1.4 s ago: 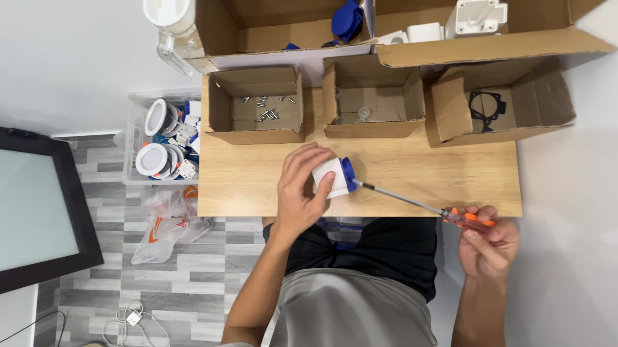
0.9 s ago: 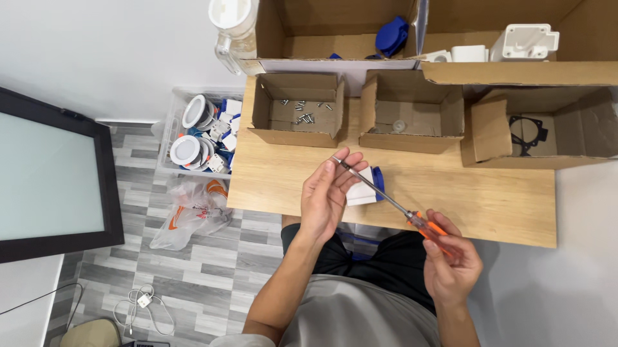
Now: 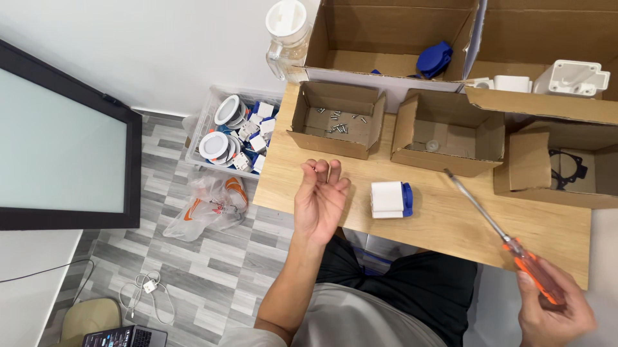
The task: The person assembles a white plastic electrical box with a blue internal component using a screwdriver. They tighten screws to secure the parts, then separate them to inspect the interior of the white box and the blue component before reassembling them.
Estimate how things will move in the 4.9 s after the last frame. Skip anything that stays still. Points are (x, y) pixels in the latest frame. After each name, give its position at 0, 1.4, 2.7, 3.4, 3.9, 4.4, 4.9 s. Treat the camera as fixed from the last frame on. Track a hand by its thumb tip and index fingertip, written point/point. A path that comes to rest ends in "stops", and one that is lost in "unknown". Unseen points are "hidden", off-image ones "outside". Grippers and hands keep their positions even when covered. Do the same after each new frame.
orange-handled screwdriver: (504, 237) (483, 229) (498, 262) (487, 271) (477, 263) (474, 263) (473, 260)
white plastic electrical box: (387, 200) (387, 200) (386, 213) stops
blue and black socket insert: (407, 200) (407, 200) (403, 212) stops
left hand: (307, 165)/(312, 166) (387, 182)/(385, 164) (380, 225)/(401, 202) (394, 225)/(401, 213) (393, 222)/(405, 213) (385, 222)/(406, 213) (383, 221)/(406, 213)
right hand: (523, 267)/(540, 259) (505, 262)/(523, 251) (546, 292)/(544, 279) (547, 289)/(537, 285) (536, 279)/(526, 276) (529, 270)/(514, 277) (512, 283)/(517, 273)

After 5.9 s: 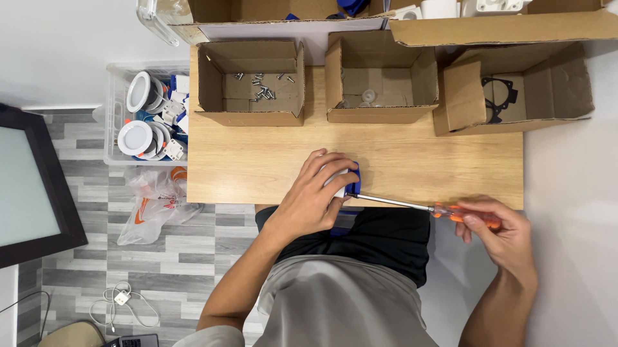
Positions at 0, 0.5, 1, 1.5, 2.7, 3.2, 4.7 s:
right hand: (466, 218)/(460, 206) (460, 226)/(473, 205) (469, 217)/(466, 204) (464, 221)/(470, 220) (478, 208)/(455, 206) (470, 222)/(471, 217) (472, 208)/(457, 208)

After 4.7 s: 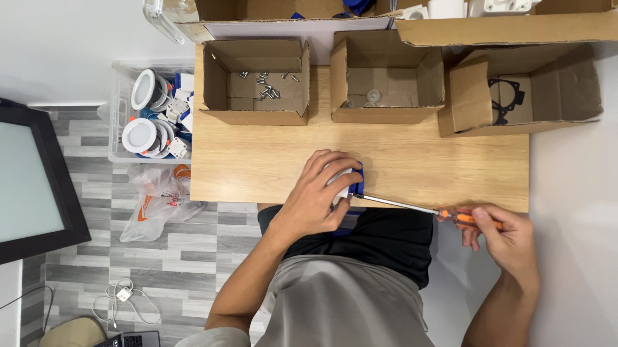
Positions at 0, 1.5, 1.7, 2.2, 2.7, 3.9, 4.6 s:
orange-handled screwdriver: (435, 211) (439, 214) (443, 214) (446, 197) (437, 147) (416, 148) (414, 150)
left hand: (343, 195)/(360, 181) (342, 195)/(358, 181) (343, 196)/(358, 181) (356, 194)/(360, 183) (281, 133)/(283, 143) (360, 216)/(367, 168) (355, 205)/(365, 161)
right hand: (476, 210)/(461, 209) (468, 235)/(477, 232) (472, 235)/(482, 235) (474, 226)/(485, 225) (465, 181)/(475, 176) (438, 185)/(443, 178) (409, 192)/(417, 179)

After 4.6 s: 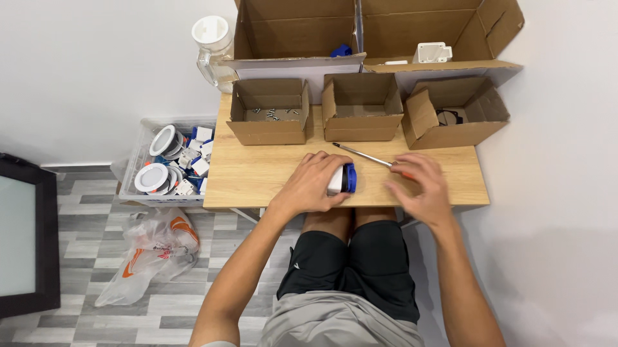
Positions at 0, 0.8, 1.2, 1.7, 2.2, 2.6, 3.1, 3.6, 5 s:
white plastic electrical box: (334, 179) (319, 166) (320, 160) (321, 152) stops
blue and black socket insert: (350, 178) (351, 175) (357, 173) (365, 170) (365, 168) (363, 169) (363, 172) (363, 169) (351, 210)
black rubber gasket: hidden (352, 173) (358, 169) (363, 164) (374, 135) (372, 119) (419, 110) (462, 111) (446, 103)
left hand: (345, 198)/(350, 161) (338, 179)/(338, 153) (353, 157)/(356, 154) (360, 151)/(363, 150) (361, 134)/(362, 134) (385, 128)/(382, 130) (429, 123)/(427, 114) (452, 103)/(464, 108) (367, 220)/(356, 192)
right hand: (386, 181)/(389, 167) (352, 195)/(358, 157) (356, 189)/(362, 151) (358, 187)/(375, 152) (359, 185)/(377, 152) (359, 187)/(374, 153) (358, 187)/(371, 151) (359, 186)/(371, 150) (353, 218)/(369, 192)

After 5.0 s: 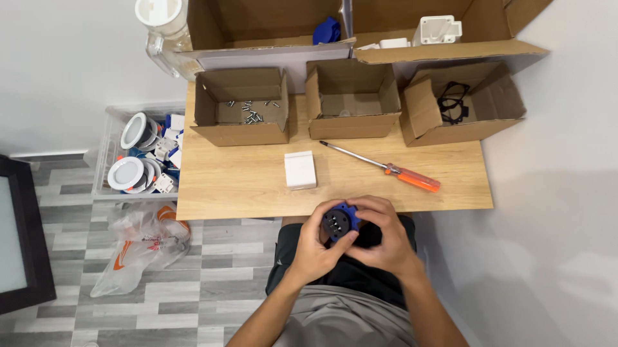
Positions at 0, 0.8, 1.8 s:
orange-handled screwdriver: (385, 167) (405, 209) (392, 269)
blue and black socket insert: (340, 221) (323, 235) (327, 242)
left hand: (357, 237)/(344, 204) (347, 243)/(333, 224) (338, 248)/(337, 232)
right hand: (341, 236)/(358, 209) (413, 227)/(410, 212) (398, 282)/(390, 267)

